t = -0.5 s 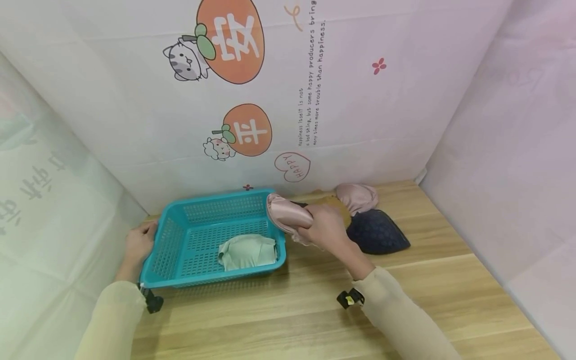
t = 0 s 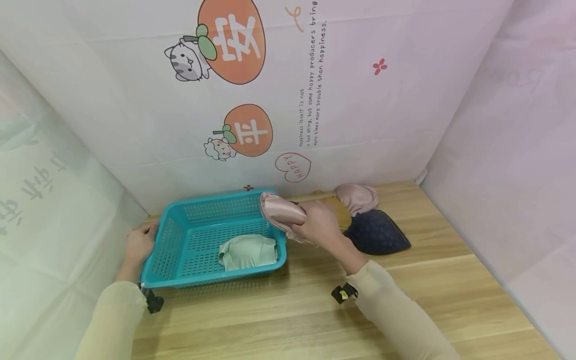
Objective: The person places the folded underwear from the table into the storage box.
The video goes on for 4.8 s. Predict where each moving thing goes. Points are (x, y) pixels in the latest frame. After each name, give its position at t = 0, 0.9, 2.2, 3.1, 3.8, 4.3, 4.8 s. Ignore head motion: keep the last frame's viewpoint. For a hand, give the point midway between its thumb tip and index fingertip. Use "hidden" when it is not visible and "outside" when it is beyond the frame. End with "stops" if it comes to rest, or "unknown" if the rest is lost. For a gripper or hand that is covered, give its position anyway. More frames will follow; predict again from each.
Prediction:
folded pink satin bra: (282, 213) (270, 209) (252, 207) (243, 211) (242, 214) (243, 218) (250, 224)
right hand: (301, 219) (288, 215) (271, 213) (258, 214) stops

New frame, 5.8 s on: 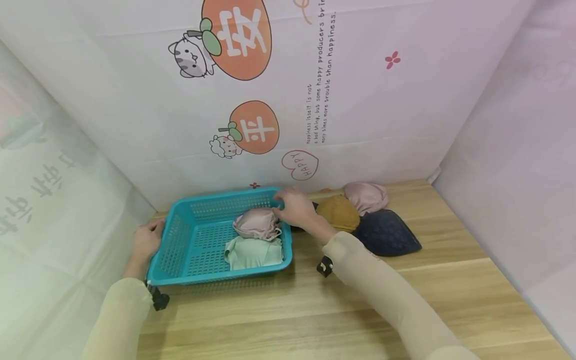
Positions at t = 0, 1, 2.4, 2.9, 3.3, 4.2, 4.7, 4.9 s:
right hand: (279, 205) (293, 204) (311, 204) (320, 205) (325, 205) (338, 208) (348, 210) (350, 210)

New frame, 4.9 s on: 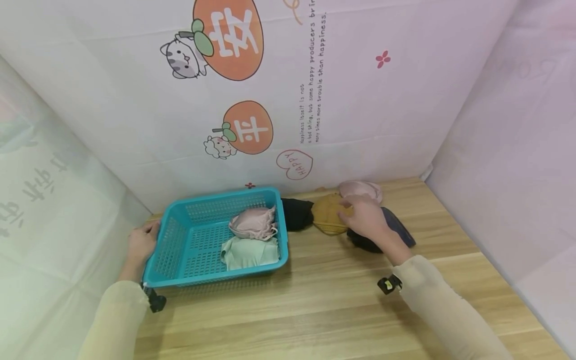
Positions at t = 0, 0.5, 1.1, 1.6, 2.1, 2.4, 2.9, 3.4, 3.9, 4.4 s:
folded navy blue bra: (390, 225) (390, 225) (390, 225) (390, 225) (390, 225) (390, 225) (390, 225) (390, 225) (390, 225) (367, 226)
right hand: (344, 208) (348, 206) (357, 207) (363, 208) (370, 210) (373, 210) (379, 213) (381, 218) (383, 227) (384, 231)

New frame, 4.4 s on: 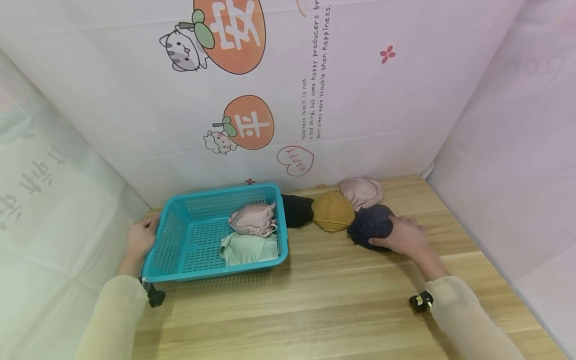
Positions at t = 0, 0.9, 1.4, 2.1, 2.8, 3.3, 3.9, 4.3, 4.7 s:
folded navy blue bra: (373, 226) (374, 223) (378, 216) (368, 218) (364, 219) (368, 215) (367, 207) (360, 202) (349, 199)
right hand: (385, 229) (390, 230) (397, 224) (379, 222) (377, 226) (383, 223) (384, 220) (378, 216) (364, 210)

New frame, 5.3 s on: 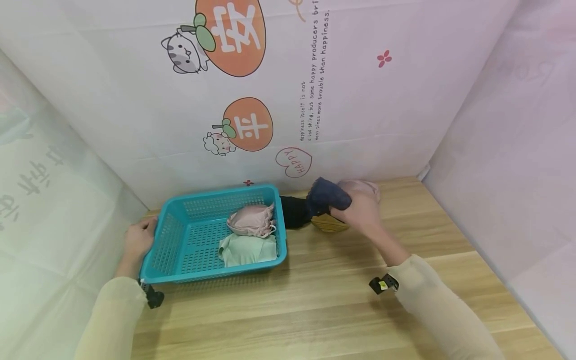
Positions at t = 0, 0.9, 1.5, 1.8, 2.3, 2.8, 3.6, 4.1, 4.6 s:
folded navy blue bra: (328, 197) (298, 200) (273, 205) (261, 209) (246, 214) (226, 223) (206, 232) (195, 238) (204, 252)
right hand: (342, 205) (312, 207) (289, 213) (278, 217) (262, 217) (243, 225) (225, 235) (214, 239) (212, 247)

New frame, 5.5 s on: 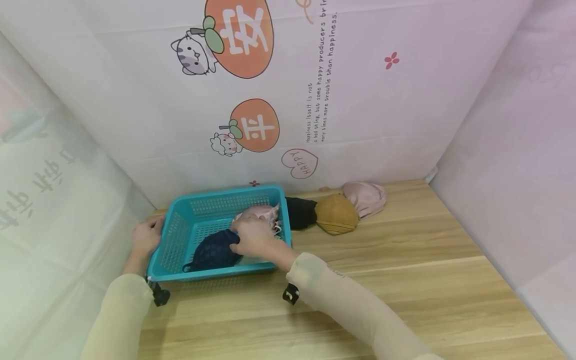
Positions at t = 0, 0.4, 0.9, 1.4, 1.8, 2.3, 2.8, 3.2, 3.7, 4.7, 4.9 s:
right hand: (235, 238) (241, 236) (245, 229) (258, 224) (267, 220) (279, 215) (287, 212) (296, 209) (305, 208) (323, 204) (326, 204)

